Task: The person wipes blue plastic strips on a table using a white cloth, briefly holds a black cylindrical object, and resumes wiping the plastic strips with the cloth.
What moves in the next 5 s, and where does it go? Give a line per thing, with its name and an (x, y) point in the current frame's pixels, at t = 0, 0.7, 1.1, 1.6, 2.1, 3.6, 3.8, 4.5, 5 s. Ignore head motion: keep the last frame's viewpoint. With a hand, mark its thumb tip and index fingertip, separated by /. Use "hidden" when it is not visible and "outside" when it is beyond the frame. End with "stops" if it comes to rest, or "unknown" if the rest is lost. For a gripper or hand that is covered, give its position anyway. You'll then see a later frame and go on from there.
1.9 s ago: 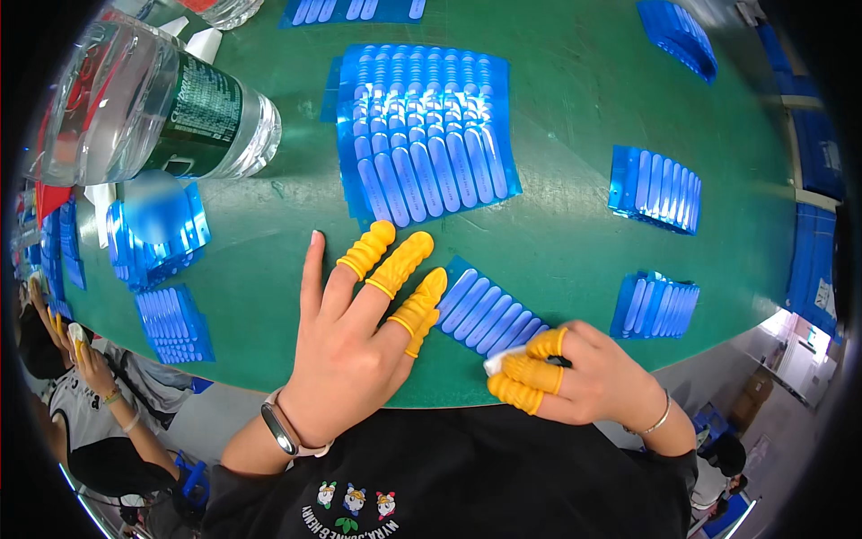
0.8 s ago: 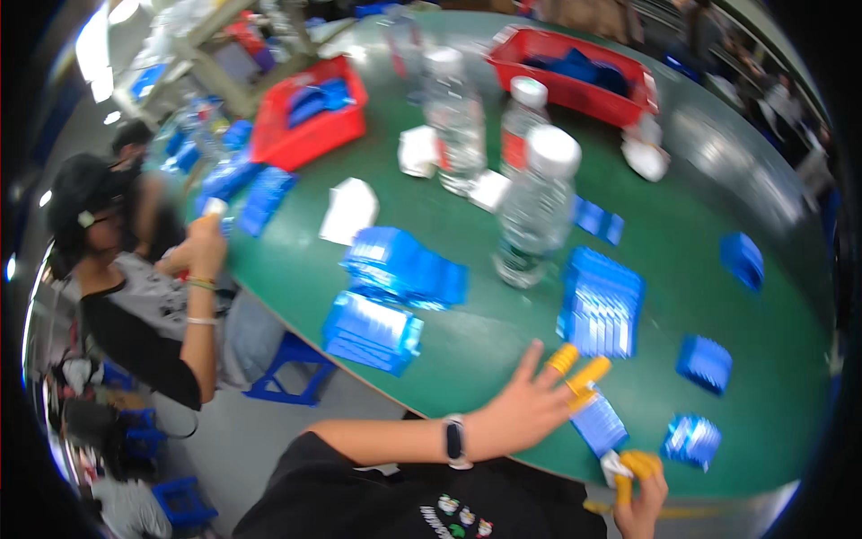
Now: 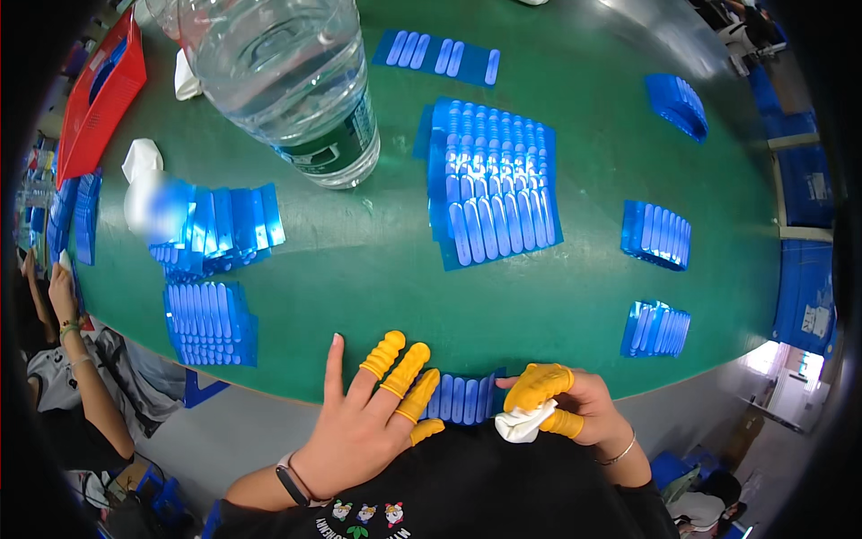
white cloth: (521, 423) (504, 423) (695, 252) (692, 248) (519, 318) (524, 334) (531, 366) (523, 346) (497, 345)
blue plastic strip with oval pieces: (462, 399) (465, 395) (656, 244) (654, 236) stops
blue plastic strip with oval pieces: (502, 225) (502, 225) (515, 225) (510, 298) (497, 331) (494, 326) stops
left hand: (432, 430)/(425, 379) (446, 426)/(437, 367) (486, 330)/(487, 254) (470, 400)/(483, 347) (481, 425)/(486, 375) (502, 411)/(502, 367) stops
right hand: (533, 435)/(520, 401) (519, 430)/(512, 401) (699, 259)/(701, 233) (701, 250)/(702, 228) (538, 339)/(532, 318) (544, 338)/(534, 324) (556, 362)/(543, 348) (551, 343)/(539, 332) (534, 346)/(512, 323)

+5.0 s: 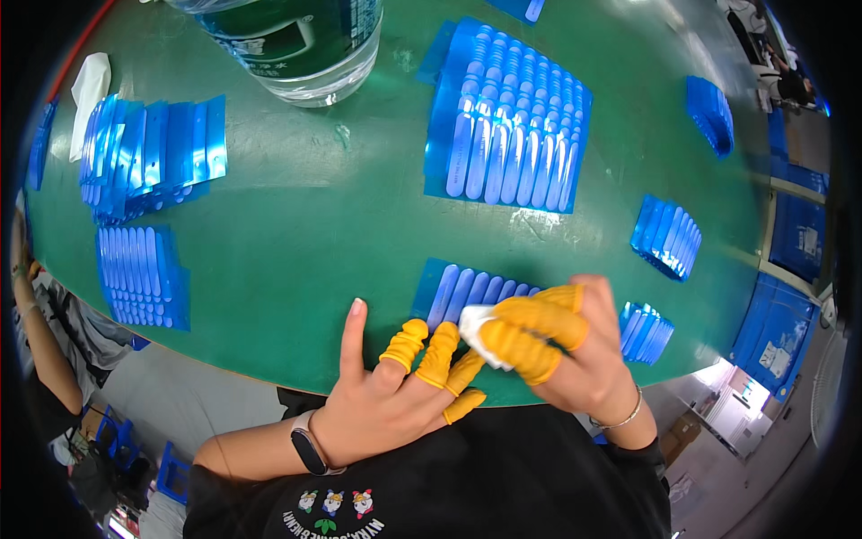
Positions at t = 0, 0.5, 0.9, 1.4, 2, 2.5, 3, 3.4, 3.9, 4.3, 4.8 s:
white cloth: (477, 330) (497, 307) (505, 263) (512, 286) (502, 291) (497, 299) (440, 292) (539, 315) (565, 276) (609, 305) (569, 403)
blue plastic strip with oval pieces: (481, 300) (480, 301) (484, 303) (487, 302) (487, 300) (488, 299) (482, 301) (491, 300) (487, 302) (474, 314) (476, 339)
left hand: (467, 395)/(474, 349) (472, 395)/(478, 347) (475, 394)/(480, 344) (476, 397)/(483, 348) (476, 400)/(464, 354) (476, 402)/(483, 348) (475, 402)/(477, 353) (475, 396)/(485, 347) (469, 394)/(479, 343) (459, 405)/(471, 346) (454, 372)/(480, 307)
right hand: (517, 335)/(500, 309) (526, 325)/(506, 306) (527, 300)/(512, 274) (538, 315)/(522, 284) (524, 343)/(494, 310) (524, 327)/(494, 301) (483, 301)/(453, 279) (550, 329)/(543, 311) (573, 288)/(579, 268) (604, 314)/(622, 290) (576, 410)/(566, 367)

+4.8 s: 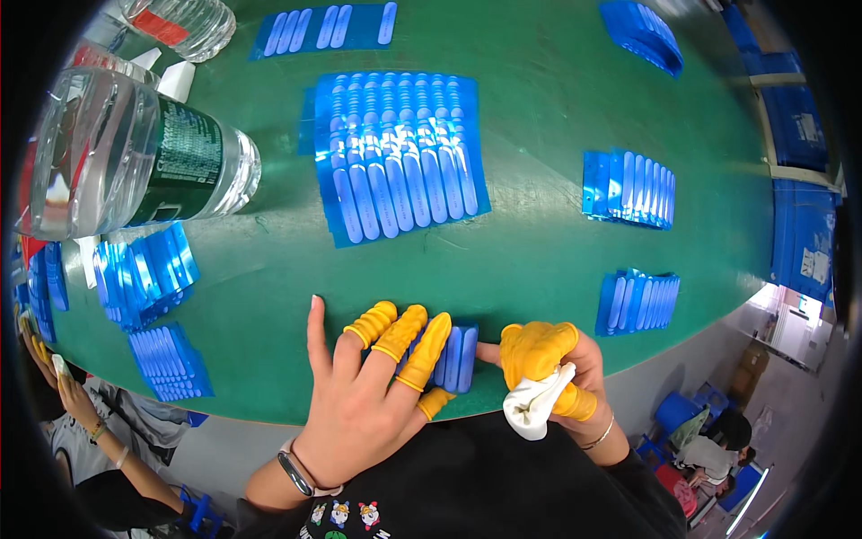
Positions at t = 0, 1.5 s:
white cloth: (535, 403) (542, 319)
blue plastic strip with oval pieces: (434, 357) (466, 323)
left hand: (440, 387)/(436, 326) (452, 360)/(455, 297)
right hand: (544, 410)/(524, 368) (555, 326)/(556, 282)

